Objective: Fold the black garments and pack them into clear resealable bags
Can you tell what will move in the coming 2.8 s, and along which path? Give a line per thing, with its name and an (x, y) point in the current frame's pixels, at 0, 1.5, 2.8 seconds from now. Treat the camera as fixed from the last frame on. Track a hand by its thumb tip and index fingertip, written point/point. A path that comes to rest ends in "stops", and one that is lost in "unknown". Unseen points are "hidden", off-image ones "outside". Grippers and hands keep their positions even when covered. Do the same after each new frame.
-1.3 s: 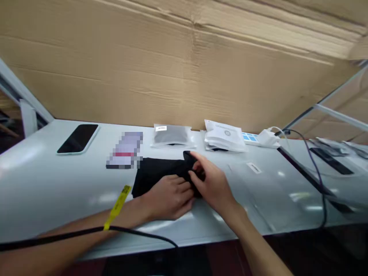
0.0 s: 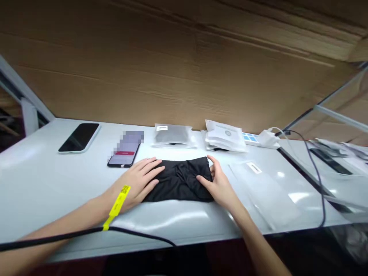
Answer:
black garment: (177, 180) (183, 184) (220, 226)
clear resealable bag with white label: (265, 193) (265, 193) (240, 182)
left hand: (155, 178)/(164, 168) (172, 187)/(165, 152) (223, 204)/(225, 194)
right hand: (200, 174)/(207, 155) (183, 180)/(182, 171) (234, 187)/(232, 188)

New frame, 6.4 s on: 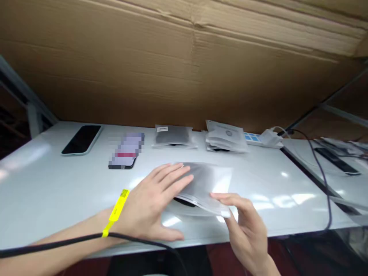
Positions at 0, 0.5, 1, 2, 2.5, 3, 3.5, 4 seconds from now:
black garment: (193, 186) (199, 172) (188, 154) (176, 132) stops
clear resealable bag with white label: (200, 188) (205, 179) (190, 127) (177, 132) stops
black garment: hidden hidden hidden (214, 180) (217, 193) (211, 201) (171, 201) (193, 181)
clear resealable bag with logo: (226, 133) (226, 133) (230, 133) (224, 194) (218, 191) (213, 199) (247, 189) (255, 189)
left hand: (183, 229)/(193, 178) (190, 177)/(193, 177) (187, 128)/(184, 129) (199, 186)/(201, 188) (205, 174)/(198, 189) (216, 184)/(208, 193) (177, 195)/(171, 199) (188, 174)/(177, 182)
right hand: (225, 205)/(220, 202) (238, 200)/(237, 196) (236, 152)/(237, 145) (214, 173)/(219, 183) (225, 181)/(222, 189) (226, 189)/(222, 197) (267, 190)/(264, 192) (199, 196)/(202, 175)

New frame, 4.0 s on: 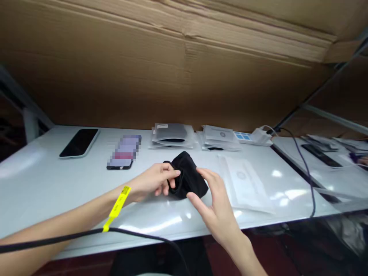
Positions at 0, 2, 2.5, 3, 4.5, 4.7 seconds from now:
black garment: (187, 176) (174, 185) (173, 193) (168, 197) (172, 194) (171, 186)
right hand: (193, 190)/(196, 170) (203, 201)/(199, 199) (197, 211)/(195, 206) (214, 175)/(212, 177) (204, 223)/(199, 221) (203, 201)/(200, 202)

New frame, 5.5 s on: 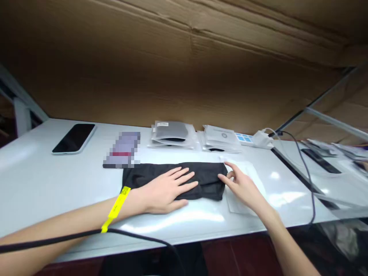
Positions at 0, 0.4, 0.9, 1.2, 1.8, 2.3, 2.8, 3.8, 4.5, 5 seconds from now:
black garment: (175, 178) (186, 176) (167, 176) (172, 180) (171, 182) (170, 177) (165, 181) (174, 186) (173, 221) (187, 231)
clear resealable bag with logo: (246, 188) (246, 188) (246, 188) (246, 188) (246, 188) (246, 188) (246, 188) (246, 188) (246, 188) (213, 183)
left hand: (188, 203)/(198, 184) (200, 196)/(206, 181) (173, 189)/(169, 195) (175, 188)/(182, 178) (146, 186)/(157, 176) (148, 168)/(149, 173) (156, 177)/(151, 159) (170, 184)/(165, 161) (177, 190)/(181, 196) (194, 203)/(202, 198)
right hand: (221, 174)/(222, 163) (228, 164)/(229, 152) (177, 180)/(168, 165) (194, 178)/(186, 175) (194, 174)/(199, 162) (181, 164)/(184, 147) (180, 172)/(181, 163) (174, 184)/(171, 171) (229, 174)/(229, 169) (210, 192)/(210, 195)

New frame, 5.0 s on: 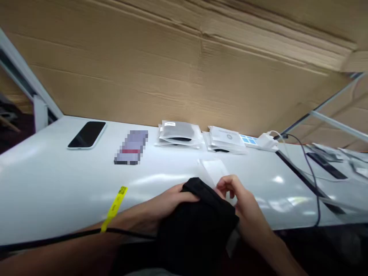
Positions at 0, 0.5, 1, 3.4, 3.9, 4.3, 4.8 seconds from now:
black garment: (197, 224) (187, 239) (178, 234) (174, 199) (177, 187) (172, 179) (191, 189)
clear resealable bag with logo: (221, 180) (212, 178) (204, 179) (188, 182) (186, 171) (173, 176) (186, 184)
left hand: (203, 199)/(210, 194) (200, 208)/(210, 200) (195, 203)/(200, 178) (191, 189)/(192, 190) (183, 169)/(190, 169) (185, 176)/(193, 178) (183, 202)/(184, 204)
right hand: (217, 189)/(218, 192) (206, 205)/(203, 212) (204, 209)/(197, 215) (188, 206)/(190, 219) (188, 202)/(187, 209) (184, 206)/(179, 212) (214, 185)/(211, 187)

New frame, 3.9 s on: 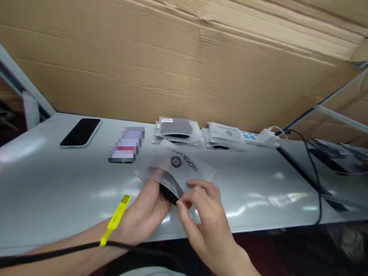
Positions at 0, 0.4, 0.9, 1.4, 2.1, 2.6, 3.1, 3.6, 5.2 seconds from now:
black garment: (171, 186) (167, 178) (186, 188) (193, 193) hidden hidden hidden hidden hidden
clear resealable bag with logo: (179, 170) (166, 175) (180, 184) (187, 187) (184, 123) (186, 121) (181, 121) stops
black garment: hidden hidden hidden hidden hidden hidden (212, 187) (213, 198) (185, 200)
clear resealable bag with logo: (226, 133) (226, 133) (226, 133) (226, 133) (226, 133) (228, 133) (211, 187) (211, 196) (234, 188)
left hand: (178, 167)/(186, 167) (181, 175)/(189, 177) (176, 202)/(178, 205) (175, 195)/(191, 183) (177, 128)/(181, 122) (181, 129)/(182, 128) (205, 193)/(207, 194) (185, 190)/(188, 188) (186, 203)/(176, 203)
right hand: (183, 202)/(182, 210) (179, 206)/(173, 213) (211, 183)/(208, 186) (213, 184)/(211, 187) (237, 149)/(239, 147) (238, 142)/(237, 145) (205, 193)/(208, 205) (226, 191)/(222, 189) (254, 186)/(249, 176)

